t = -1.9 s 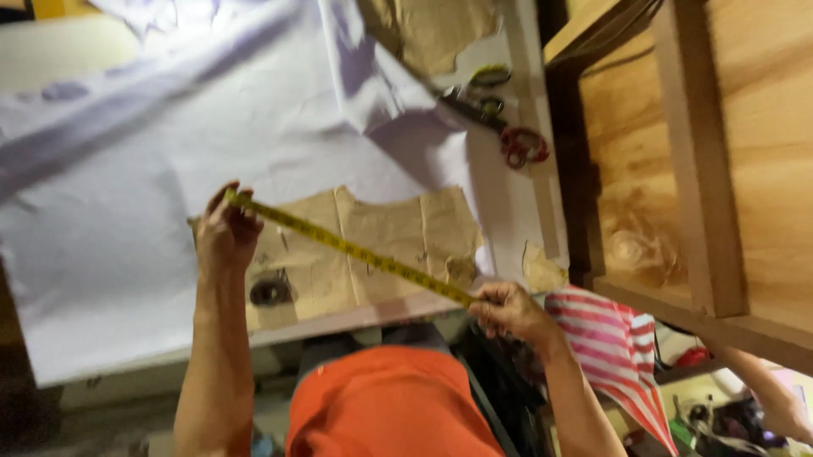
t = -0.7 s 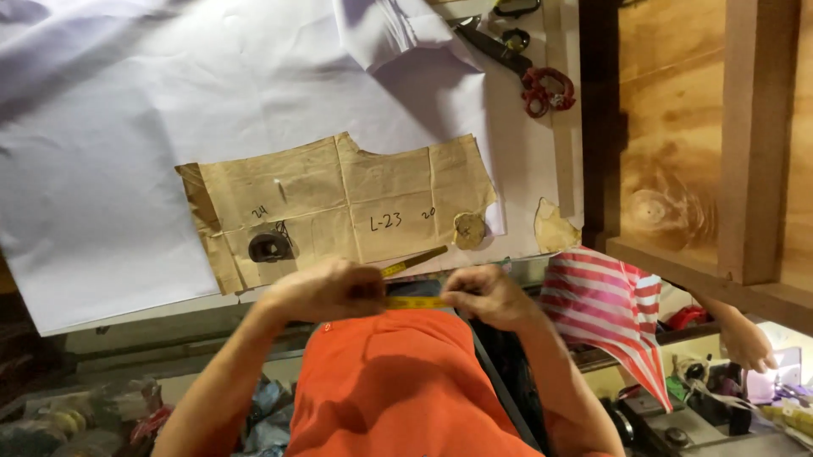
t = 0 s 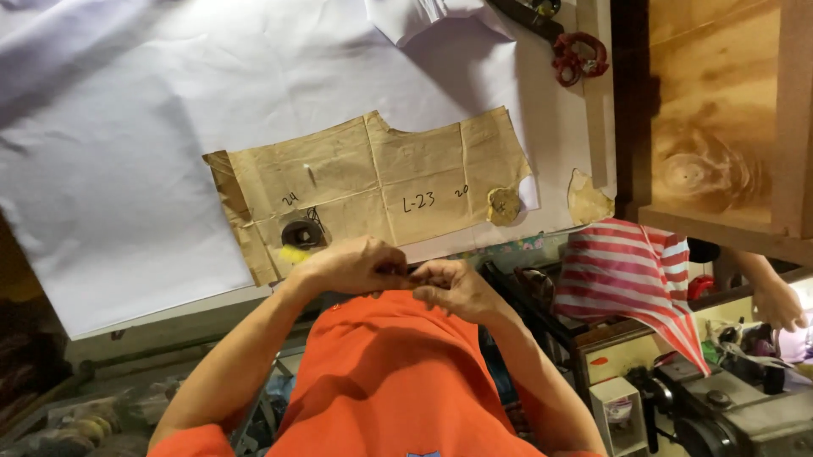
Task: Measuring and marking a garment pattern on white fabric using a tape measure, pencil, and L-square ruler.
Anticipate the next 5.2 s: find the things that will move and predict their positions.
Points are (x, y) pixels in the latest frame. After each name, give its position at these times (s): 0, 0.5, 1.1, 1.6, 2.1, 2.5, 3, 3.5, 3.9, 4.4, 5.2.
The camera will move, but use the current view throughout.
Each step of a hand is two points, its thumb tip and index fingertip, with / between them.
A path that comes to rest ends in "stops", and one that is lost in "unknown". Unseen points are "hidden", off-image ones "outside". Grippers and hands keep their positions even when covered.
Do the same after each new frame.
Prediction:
yellow tape measure: (409, 275) (396, 235) (398, 191) (407, 184) (420, 220) (433, 199) (441, 217) (360, 221) (367, 212) (506, 274) (510, 293)
left hand: (405, 281)/(398, 282) (340, 202)/(340, 197) (374, 124)/(376, 125) (390, 159)/(388, 138) (393, 175)/(394, 182) (365, 168)/(363, 132) (425, 199)/(443, 188) (189, 161)/(203, 152) (210, 196)/(191, 164) (498, 282)/(495, 279) (482, 306)/(486, 310)
right hand: (413, 293)/(411, 286) (456, 272)/(454, 278) (421, 255)/(422, 270) (433, 253)/(430, 249) (439, 260)/(444, 255) (496, 267)/(489, 259) (446, 257)/(446, 254) (532, 283)/(530, 272) (530, 265)/(540, 272) (528, 282)/(527, 282) (530, 300)/(523, 291)

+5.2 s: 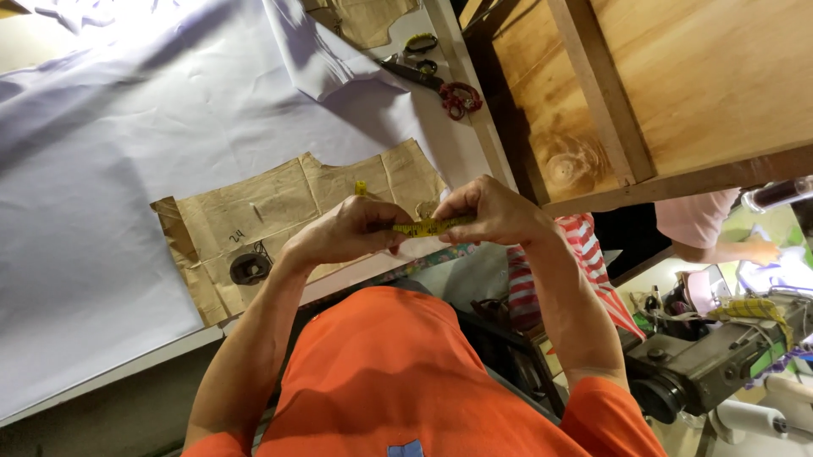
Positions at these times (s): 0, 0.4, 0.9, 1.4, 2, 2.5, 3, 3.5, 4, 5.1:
yellow tape measure: (423, 228) (418, 226) (415, 222) (444, 216) (438, 208) (402, 220) (372, 180) (374, 177) (352, 161) (354, 202)
left hand: (401, 238)/(406, 243) (399, 237)/(402, 243) (396, 234)/(400, 240) (348, 241)/(339, 247) (274, 198)/(283, 198) (388, 209)/(392, 208) (357, 170)/(357, 170) (380, 204)/(375, 201) (319, 115)/(335, 106) (329, 174)/(337, 177)
right hand: (442, 236)/(435, 230) (440, 230)/(433, 228) (434, 230)/(426, 227) (545, 196)/(562, 204) (598, 220)/(605, 220) (389, 243)/(385, 203) (372, 196)/(379, 194) (373, 163)/(384, 165) (360, 189)/(369, 186) (370, 221)/(377, 215)

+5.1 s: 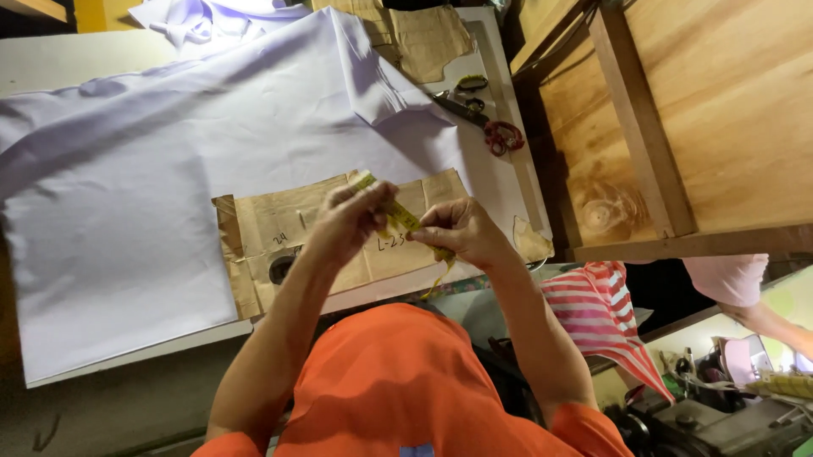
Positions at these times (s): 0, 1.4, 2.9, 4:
yellow tape measure: (400, 217) (397, 265) (372, 226) (376, 234)
left hand: (381, 188)/(387, 192) (386, 230)/(375, 248) (360, 195)/(359, 192) (364, 203)/(362, 180)
right hand: (412, 236)/(419, 232) (411, 297)/(416, 303) (386, 267)/(383, 276) (388, 275)/(385, 285)

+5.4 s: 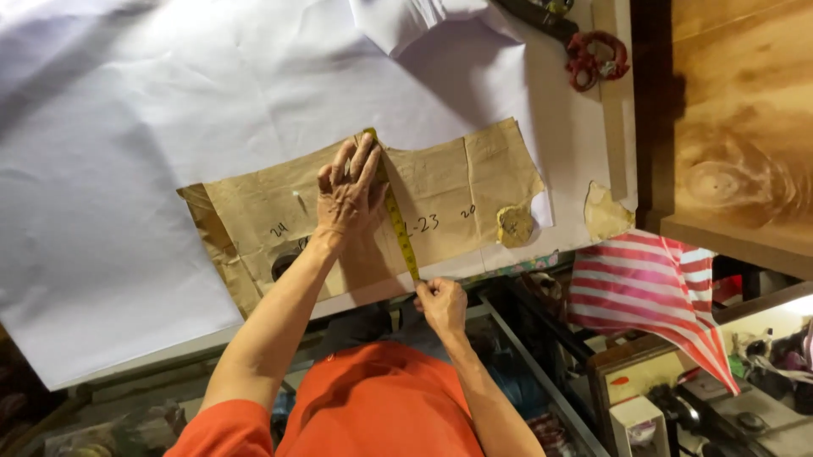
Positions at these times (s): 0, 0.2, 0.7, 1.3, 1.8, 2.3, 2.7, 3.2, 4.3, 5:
yellow tape measure: (398, 221) (402, 235) (396, 224) (400, 233) (380, 194) (371, 138) (398, 230) (387, 230) (392, 239) (388, 228)
orange-yellow pencil: hidden hidden hidden hidden outside outside hidden hidden (438, 297) (405, 127)
left hand: (383, 184)/(377, 150) (385, 181)/(379, 148) (383, 177)/(372, 146) (383, 176)/(376, 140) (385, 180)/(380, 144) (384, 173)/(379, 143) (380, 176)/(375, 140) (375, 183)/(367, 147) (386, 206)/(373, 153) (389, 204)/(370, 153)
right hand: (415, 287)/(417, 299) (421, 286)/(426, 303) (416, 280)/(421, 300) (417, 279)/(438, 285) (542, 128)/(550, 130) outside outside unknown

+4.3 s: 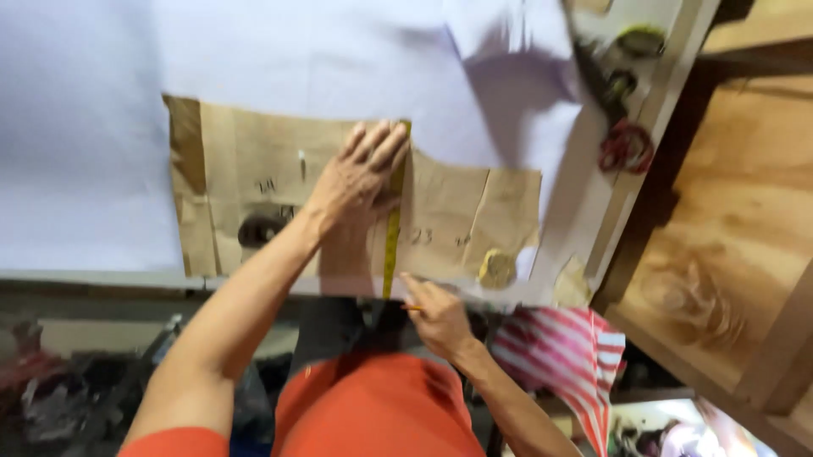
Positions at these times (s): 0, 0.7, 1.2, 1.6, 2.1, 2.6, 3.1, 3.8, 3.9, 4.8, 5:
yellow tape measure: (393, 235) (394, 222) (392, 222) (392, 222) (394, 218) stops
orange-yellow pencil: (414, 308) (464, 131) (454, 126) (508, 149) (498, 189) (497, 178) (491, 154) (462, 119) (460, 116) (534, 159) (545, 218)
left hand: (397, 198)/(412, 140) (401, 197)/(409, 139) (399, 197)/(407, 139) (399, 197)/(408, 139) (395, 186)/(406, 141) (394, 179)/(403, 136) (396, 177)/(402, 136) (392, 179)/(403, 129) (393, 179)/(404, 128) (398, 164)/(402, 130) (393, 131)/(396, 129)
right hand: (411, 302)/(400, 277) (438, 125)/(443, 122) (428, 121)/(431, 119) (476, 142)/(481, 139) (472, 182)/(475, 177) (471, 170)/(474, 167) (463, 147)/(467, 144) (436, 114)/(441, 112) (431, 111)/(436, 109) (500, 151)/(509, 153) (524, 211)/(506, 229)

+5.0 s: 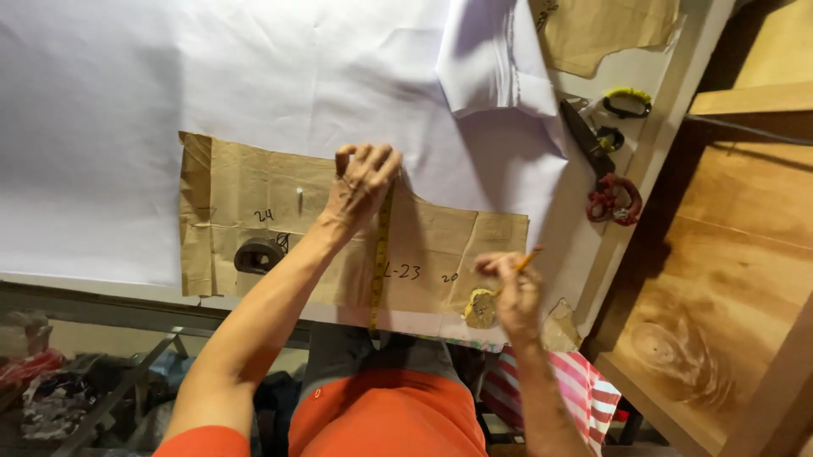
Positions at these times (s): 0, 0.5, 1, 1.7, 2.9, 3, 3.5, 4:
yellow tape measure: (382, 248) (401, 261) (345, 297) (259, 347) (385, 255) stops
orange-yellow pencil: (522, 264) (448, 269) (375, 319) (295, 378) (399, 329) stops
left hand: (388, 172)/(391, 170) (401, 205)/(397, 206) (329, 267)/(327, 264) (243, 303)/(243, 297) (392, 171)/(392, 171) (392, 171)/(393, 163) (387, 213)/(399, 189) (393, 212)/(400, 183)
right hand: (503, 256)/(487, 271) (414, 275)/(431, 249) (351, 323)/(354, 333) (273, 379)/(277, 386) (378, 327)/(375, 337) stops

